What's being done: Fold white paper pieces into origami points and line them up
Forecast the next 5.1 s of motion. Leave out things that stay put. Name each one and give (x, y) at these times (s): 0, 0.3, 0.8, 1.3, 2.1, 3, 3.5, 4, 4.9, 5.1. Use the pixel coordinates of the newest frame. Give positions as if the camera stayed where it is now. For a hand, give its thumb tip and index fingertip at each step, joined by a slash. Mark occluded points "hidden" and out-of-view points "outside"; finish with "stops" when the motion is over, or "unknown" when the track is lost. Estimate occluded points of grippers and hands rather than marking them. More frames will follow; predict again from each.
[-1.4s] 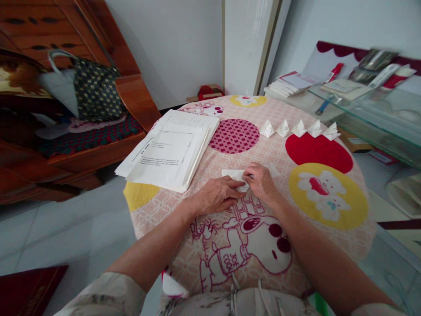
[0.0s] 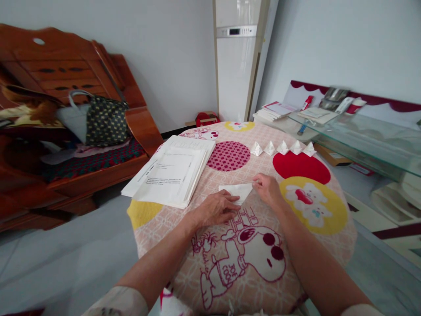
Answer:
left hand: (235, 216)/(240, 213) (236, 216)/(240, 215) (237, 209)/(242, 207) stops

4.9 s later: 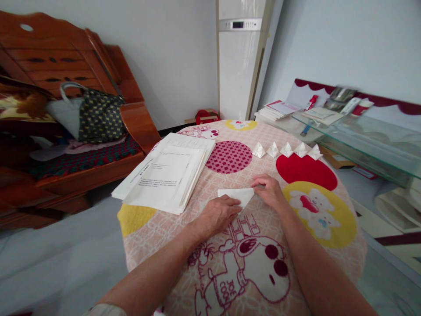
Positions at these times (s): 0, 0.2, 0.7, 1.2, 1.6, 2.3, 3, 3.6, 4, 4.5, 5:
left hand: (237, 214)/(241, 213) (237, 214)/(242, 213) (238, 215)/(242, 213) (239, 216)/(243, 213) (239, 215)/(243, 215) (236, 212)/(235, 216) (230, 209)/(235, 205) (227, 209)/(233, 205) (227, 206)/(229, 207) (227, 195)/(228, 188) (232, 198)/(229, 202)
right hand: (255, 189)/(251, 188) (253, 189)/(250, 187) (245, 191)/(242, 194) (246, 193)/(242, 200) (242, 197)/(241, 205) (239, 205)/(236, 209) (243, 199)/(246, 208) (246, 195)/(243, 197) (258, 191)/(258, 192) (245, 195)/(241, 185) (240, 197)/(236, 186)

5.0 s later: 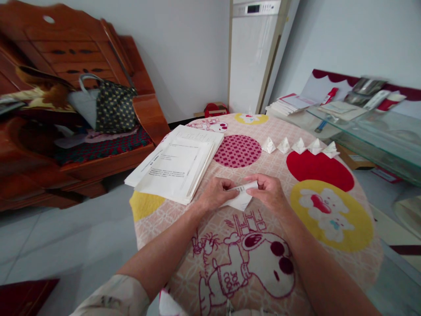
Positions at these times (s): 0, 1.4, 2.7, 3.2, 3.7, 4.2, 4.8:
left hand: (239, 192)/(236, 196) (228, 188)/(238, 184) (230, 199)/(231, 203) (230, 196)/(226, 201) stops
right hand: (248, 192)/(244, 181) (254, 189)/(250, 185) (255, 198)/(255, 206) (255, 195)/(256, 200) stops

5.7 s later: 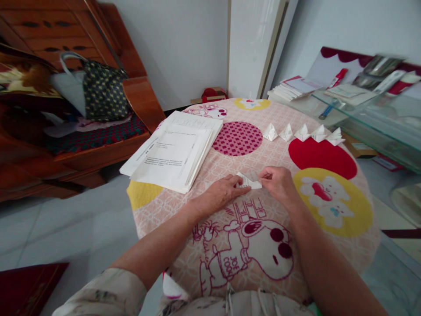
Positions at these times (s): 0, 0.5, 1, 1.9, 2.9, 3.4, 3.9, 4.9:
folded white paper: (246, 182) (244, 180) (246, 182) (237, 181) (243, 178) (245, 179) (249, 176) (247, 170)
left hand: (238, 193)/(249, 190) (236, 192)/(248, 191) (237, 192)/(247, 192) (220, 187)/(228, 195) (236, 183)/(232, 184) (235, 188)/(238, 178) (223, 172)/(221, 164) (241, 170)/(239, 170)
right hand: (261, 179)/(258, 180) (253, 187)/(250, 189) (269, 182)/(266, 184) (237, 187)/(242, 187) (252, 186)/(257, 189) (253, 189)/(258, 194) (258, 185)/(262, 190) (250, 185)/(247, 189)

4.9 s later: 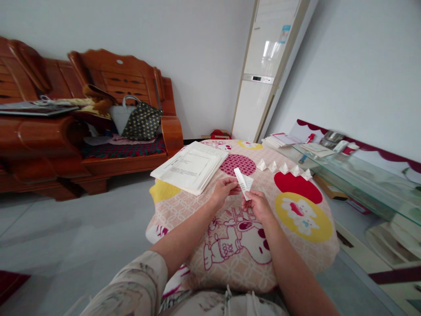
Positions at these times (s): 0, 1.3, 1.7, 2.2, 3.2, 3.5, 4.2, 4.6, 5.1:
folded white paper: (244, 183) (242, 187) (245, 186) (242, 186) (243, 197) (244, 196) (244, 196) (247, 191) (246, 192)
left hand: (240, 182)/(239, 183) (239, 190)/(237, 187) (240, 185)/(238, 186) (240, 181)/(236, 184) (242, 198)/(243, 194) (247, 205)/(245, 193) (247, 198)/(244, 192) (245, 193)/(243, 194) (245, 194)/(245, 197)
right hand: (245, 193)/(243, 198) (241, 198)/(241, 207) (239, 196)/(241, 207) (240, 199)/(241, 202) (249, 196)/(248, 198) (249, 197)/(247, 199) (249, 196)/(248, 197) (247, 192)/(249, 196) (250, 192)/(252, 198)

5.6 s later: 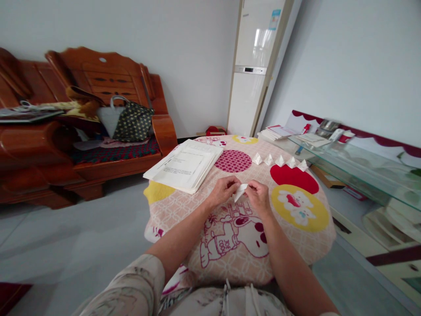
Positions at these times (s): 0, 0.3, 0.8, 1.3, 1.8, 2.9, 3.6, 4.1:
left hand: (241, 185)/(239, 189) (243, 185)/(239, 189) (243, 187)/(238, 191) (242, 186)/(236, 191) (236, 185)/(233, 191) (242, 188)/(241, 192) (247, 194)/(240, 187) (246, 193)/(242, 187)
right hand: (245, 188)/(247, 194) (247, 184)/(247, 193) (245, 185)/(245, 191) (242, 188)/(244, 194) (258, 180)/(260, 184) (246, 185)/(243, 183) (246, 188)/(246, 190) (248, 185)/(248, 189)

